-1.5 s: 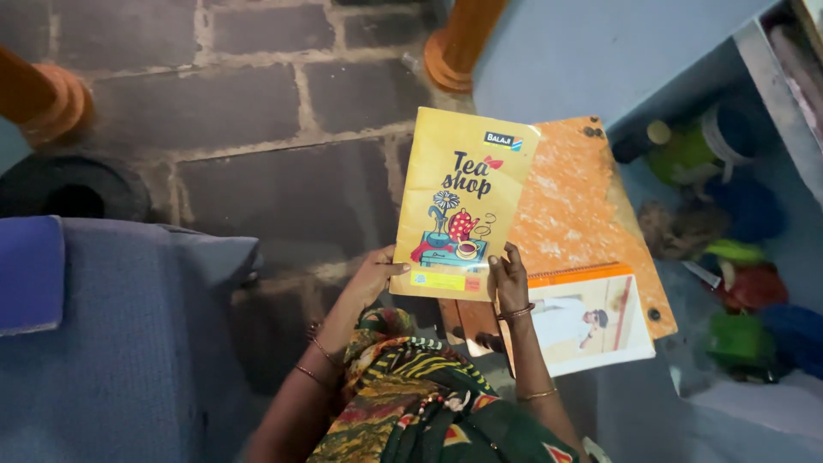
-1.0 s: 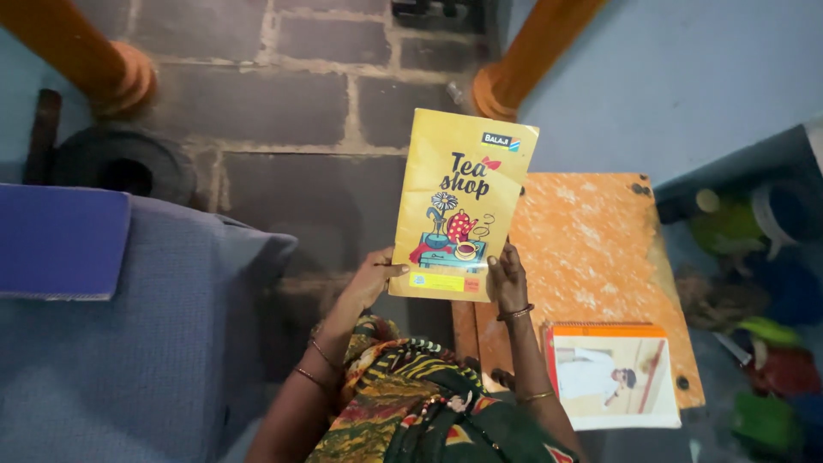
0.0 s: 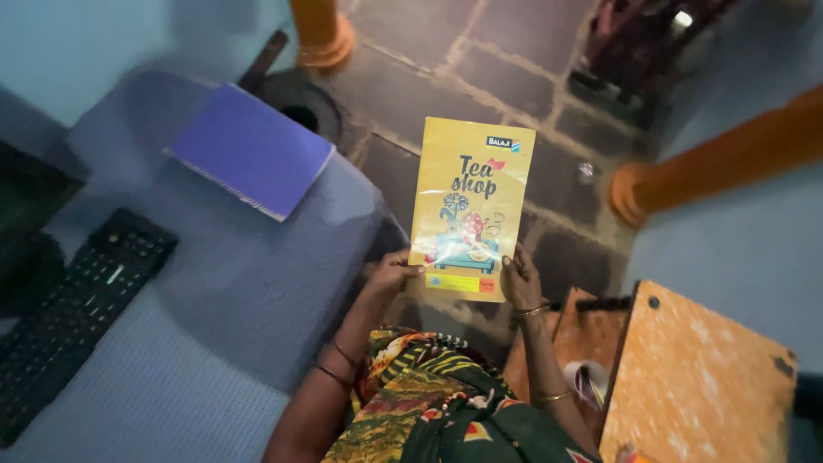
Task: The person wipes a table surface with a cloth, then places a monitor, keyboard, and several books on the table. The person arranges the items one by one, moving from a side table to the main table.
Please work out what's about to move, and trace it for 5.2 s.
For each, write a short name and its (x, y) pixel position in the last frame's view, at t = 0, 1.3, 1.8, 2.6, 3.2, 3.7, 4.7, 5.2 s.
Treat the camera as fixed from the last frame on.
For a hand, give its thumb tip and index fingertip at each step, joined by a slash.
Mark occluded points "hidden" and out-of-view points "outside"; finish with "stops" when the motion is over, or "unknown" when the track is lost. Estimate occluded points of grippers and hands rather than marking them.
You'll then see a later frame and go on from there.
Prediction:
yellow Tea Shop notebook: (469, 211) (286, 128) (277, 113) (261, 99) (258, 99) (243, 110) stops
left hand: (422, 270)/(428, 260) (319, 197)/(315, 190) (307, 181)/(304, 177) (296, 180)/(284, 173) (325, 180)/(301, 165) (326, 187)/(303, 170) (334, 196)/(307, 178) (351, 209)/(334, 180)
right hand: (505, 260)/(508, 241) (362, 156)/(357, 137) (347, 138)/(337, 123) (343, 135)/(334, 120) (343, 133)/(345, 119) (351, 159)/(325, 139) (368, 181)/(350, 157) (358, 187)/(345, 167)

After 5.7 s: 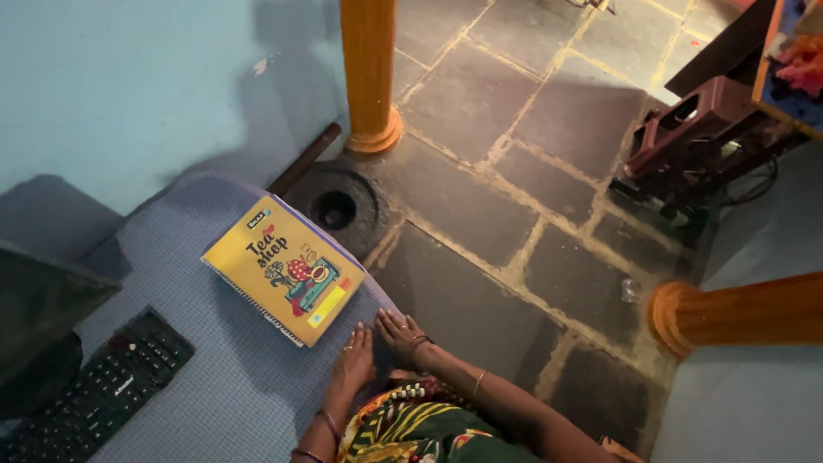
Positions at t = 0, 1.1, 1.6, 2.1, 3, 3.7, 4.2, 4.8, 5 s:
left hand: (373, 366)/(366, 326) (362, 346)/(357, 321) (366, 345)/(352, 326) (405, 383)/(391, 346) outside outside outside outside outside
right hand: (389, 353)/(378, 318) (468, 397)/(490, 361) outside outside outside outside outside outside outside

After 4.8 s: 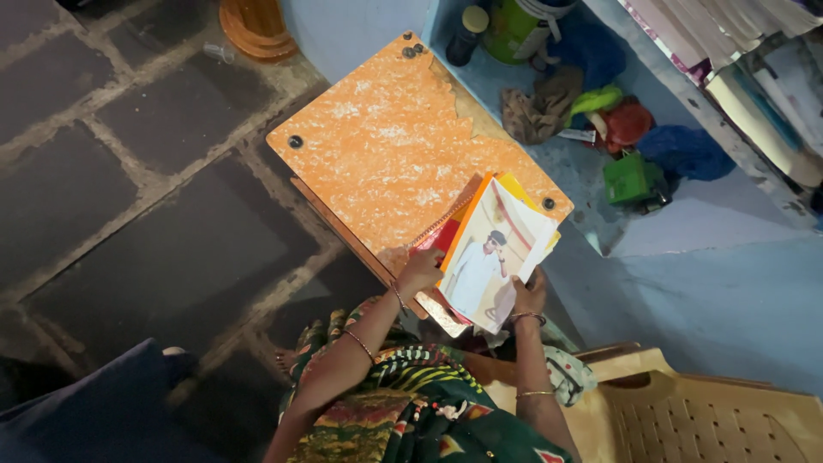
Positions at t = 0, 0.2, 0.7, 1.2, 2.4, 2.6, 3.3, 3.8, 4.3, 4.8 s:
photo-cover notebook with orange spine: (496, 253) (483, 255) (393, 260) (223, 282) outside outside outside outside outside outside
left hand: (443, 272)/(443, 254) (431, 275)/(433, 257) (371, 287)/(374, 263) (288, 300)/(285, 277) (19, 375)/outside outside outside outside outside outside
right hand: (513, 273)/(533, 261) (512, 269)/(526, 256) (461, 244)/(470, 224) (358, 222)/(358, 198) (47, 286)/(27, 248) (1, 310)/outside outside outside outside outside

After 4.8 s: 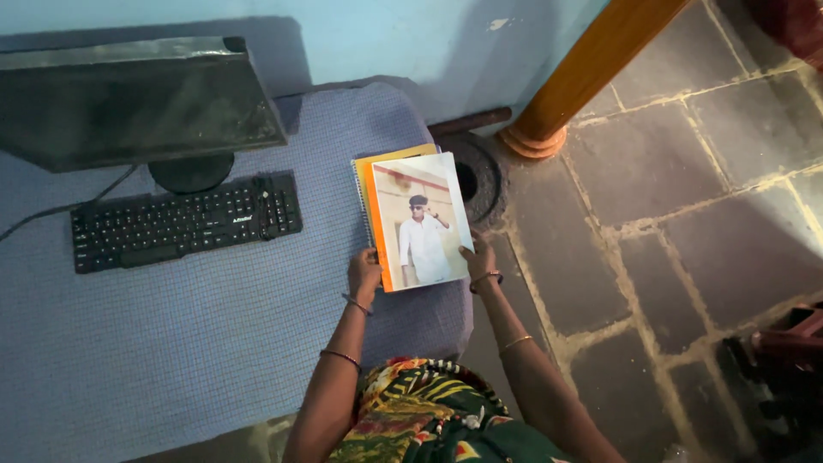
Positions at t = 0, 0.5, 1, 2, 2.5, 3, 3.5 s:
photo-cover notebook with orange spine: (419, 221) (412, 215) (414, 217) (406, 211) stops
left hand: (379, 264)/(376, 249) (380, 259)/(373, 249) (379, 260)/(372, 244) (394, 258)/(389, 235) (394, 257)/(389, 232) (393, 258)/(388, 232) (404, 282)/(407, 257)
right hand: (459, 247)/(465, 228) (457, 240)/(464, 221) (457, 242)/(463, 222) (430, 275)/(436, 226) (429, 274)/(436, 224) (428, 275)/(435, 226) (420, 304)/(417, 270)

